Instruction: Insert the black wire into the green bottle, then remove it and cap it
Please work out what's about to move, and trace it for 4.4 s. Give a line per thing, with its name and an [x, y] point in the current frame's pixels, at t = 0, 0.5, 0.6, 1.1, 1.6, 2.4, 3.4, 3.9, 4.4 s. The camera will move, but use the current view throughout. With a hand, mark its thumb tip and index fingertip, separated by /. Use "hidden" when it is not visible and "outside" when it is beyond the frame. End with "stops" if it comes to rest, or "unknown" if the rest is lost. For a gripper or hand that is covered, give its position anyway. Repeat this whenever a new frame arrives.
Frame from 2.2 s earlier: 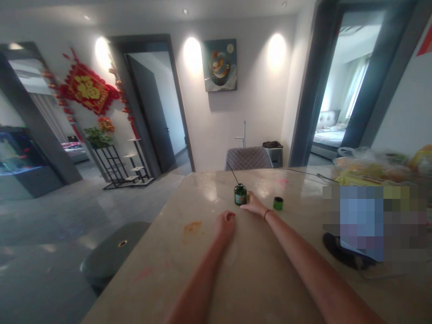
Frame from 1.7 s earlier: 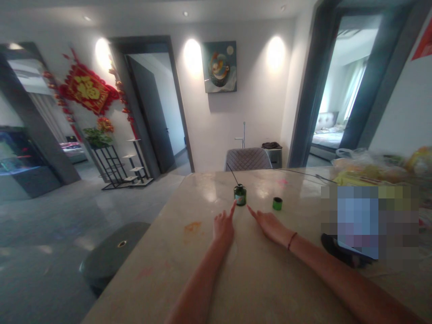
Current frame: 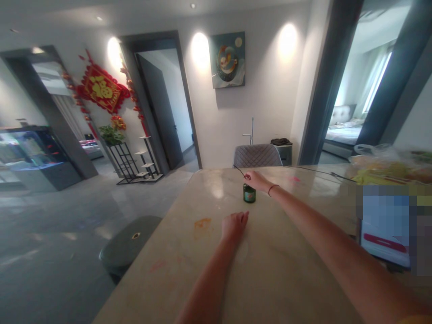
dark green glass bottle: [249, 193] [249, 193] [249, 193] [249, 193] [247, 198] [243, 209] stops
green bottle cap: [291, 201] [291, 201] [291, 201] [291, 201] [291, 201] [291, 201] [291, 201] [272, 187] [247, 197]
thin black wire: [241, 172] [276, 172] [269, 189] [270, 213] [270, 213] [269, 209] [270, 207] [266, 200] [266, 200]
short white stick: hidden [268, 179] [267, 191] [272, 201] [272, 201] hidden [268, 201] [270, 197] [270, 197]
left hand: [247, 213]/[244, 223] [247, 213]/[244, 223] [246, 213]/[244, 223] [246, 214]/[245, 223] [247, 212]/[238, 202] [253, 215]/[241, 202] stops
right hand: [245, 178]/[244, 180] [273, 173]/[271, 175] [270, 189]/[267, 191] [258, 194]/[258, 180] [243, 196]/[247, 190] [269, 206]/[270, 206] [272, 207]/[272, 205] [269, 186]/[274, 186] [245, 204]/[248, 191]

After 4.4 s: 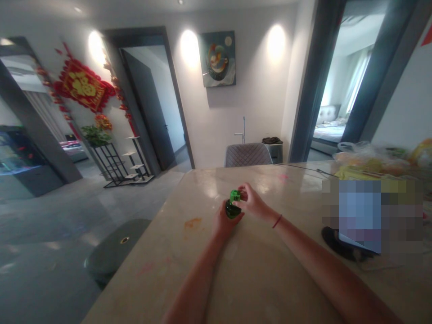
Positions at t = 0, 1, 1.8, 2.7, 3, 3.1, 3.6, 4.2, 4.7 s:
dark green glass bottle: [233, 210] [233, 208] [244, 199] [238, 192] [238, 192] [238, 192] [238, 192] [239, 197] [239, 211]
green bottle cap: [235, 196] [232, 197] [244, 187] [237, 180] [237, 180] [237, 180] [237, 180] [238, 184] [240, 198]
left hand: [242, 214]/[232, 202] [242, 213]/[228, 200] [238, 218]/[242, 210] [235, 215]/[236, 217] [236, 216]/[234, 227] [235, 205]/[229, 221] [223, 200]/[230, 210] [237, 210]/[226, 200] [249, 215]/[239, 204]
right hand: [234, 203]/[237, 190] [257, 199]/[255, 198] [249, 206]/[247, 196] [240, 196]/[244, 186] [252, 201]/[263, 205] [260, 202]/[270, 215] [254, 201]/[259, 215] [237, 182]/[236, 180] [236, 199]/[239, 197]

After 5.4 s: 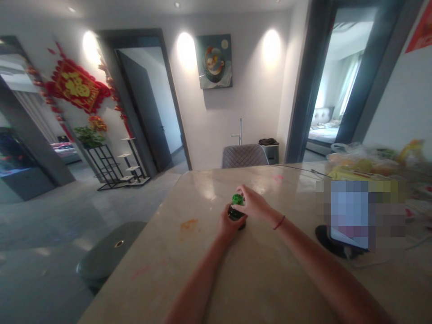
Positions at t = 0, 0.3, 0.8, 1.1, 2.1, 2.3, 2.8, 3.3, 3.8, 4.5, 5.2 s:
green bottle cap: [238, 200] [239, 198] [238, 201] [239, 201] [238, 199] [239, 199] [254, 191] [262, 195] [268, 199] stops
thin black wire: [249, 201] [249, 201] [249, 201] [249, 201] [249, 201] [249, 201] [249, 201] [249, 201] [249, 201] [242, 202] [249, 185]
right hand: [237, 207]/[237, 194] [237, 206]/[237, 187] [236, 206]/[231, 187] [236, 206]/[233, 189] [238, 207]/[233, 188] [238, 206]/[232, 194] [252, 190]/[254, 188] [264, 194]/[263, 194] [268, 205]/[272, 197] [259, 210]/[260, 209] [261, 174]/[262, 177]

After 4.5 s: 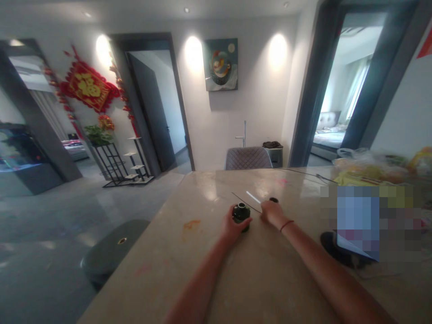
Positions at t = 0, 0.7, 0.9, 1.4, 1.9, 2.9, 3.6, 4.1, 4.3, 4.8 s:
thin black wire: [248, 204] [260, 189] [260, 192] [261, 188] [258, 180] [244, 187] stops
short white stick: [253, 197] [253, 197] [253, 197] [253, 197] [253, 197] [253, 196] [258, 196] [254, 201] [252, 188] [244, 197]
right hand: [262, 213]/[263, 212] [266, 177]/[267, 180] [260, 182]/[262, 184] [259, 191]/[260, 192] [253, 186]/[253, 186] [257, 207]/[257, 204] [258, 190]/[258, 190] [256, 194]/[255, 195] [259, 180]/[258, 179] [246, 192]/[243, 190]

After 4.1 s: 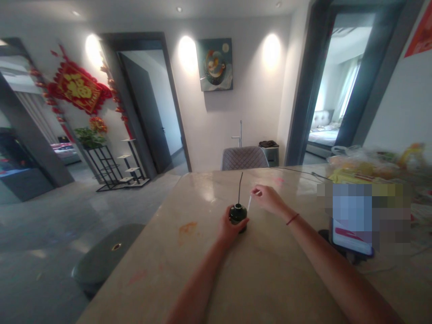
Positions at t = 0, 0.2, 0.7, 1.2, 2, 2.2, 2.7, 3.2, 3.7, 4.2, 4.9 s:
dark green glass bottle: [238, 215] [238, 215] [238, 216] [238, 215] [242, 213] [244, 215] [240, 211] [236, 195] [234, 191] stops
thin black wire: [240, 187] [240, 187] [239, 185] [239, 186] [236, 185] [237, 186] [235, 183] [234, 173] stops
short white stick: [250, 202] [248, 189] [241, 197] [239, 205] hidden hidden hidden hidden hidden hidden hidden
left hand: [248, 219]/[237, 207] [247, 220]/[237, 207] [247, 220]/[237, 207] [248, 220]/[238, 207] [246, 227]/[240, 207] [235, 225]/[234, 207] [227, 224]/[226, 209] [227, 219]/[226, 210] [228, 221]/[230, 212] [221, 221]/[230, 201] [225, 219]/[219, 201]
right hand: [253, 194]/[251, 195] [255, 180]/[254, 179] [243, 192]/[239, 191] [240, 202]/[241, 202] [243, 215]/[240, 199] [245, 226]/[239, 210] [242, 225]/[240, 215] [236, 206]/[237, 201] [237, 205]/[239, 197] [260, 220]/[245, 205] [235, 181]/[235, 179]

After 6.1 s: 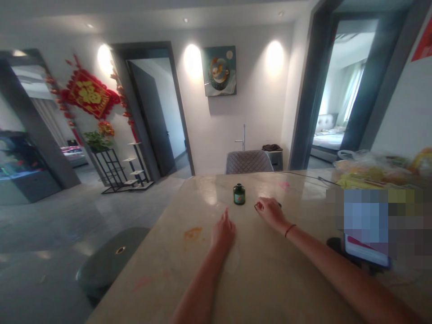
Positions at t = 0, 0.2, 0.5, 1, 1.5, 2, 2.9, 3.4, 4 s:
dark green glass bottle: [239, 194] [239, 194] [239, 194] [239, 194] [239, 194] [240, 210] [244, 218] stops
green bottle cap: [279, 206] [279, 206] [267, 196] [252, 183] [239, 183] [240, 194] [244, 203] stops
thin black wire: [257, 208] [258, 223] [260, 231] stops
short white stick: hidden [263, 205] [263, 215] stops
left hand: [231, 223]/[228, 208] [231, 223]/[229, 210] [230, 222]/[229, 211] [230, 223]/[229, 212] [231, 224]/[230, 212] [234, 224]/[231, 212] [248, 227]/[237, 216] stops
right hand: [258, 206]/[257, 207] [263, 218]/[259, 218] [266, 210]/[261, 208] [249, 183]/[254, 179] [238, 185]/[238, 179] [240, 200]/[239, 190] [250, 200]/[247, 189] [253, 195]/[252, 200] [257, 195]/[253, 197]

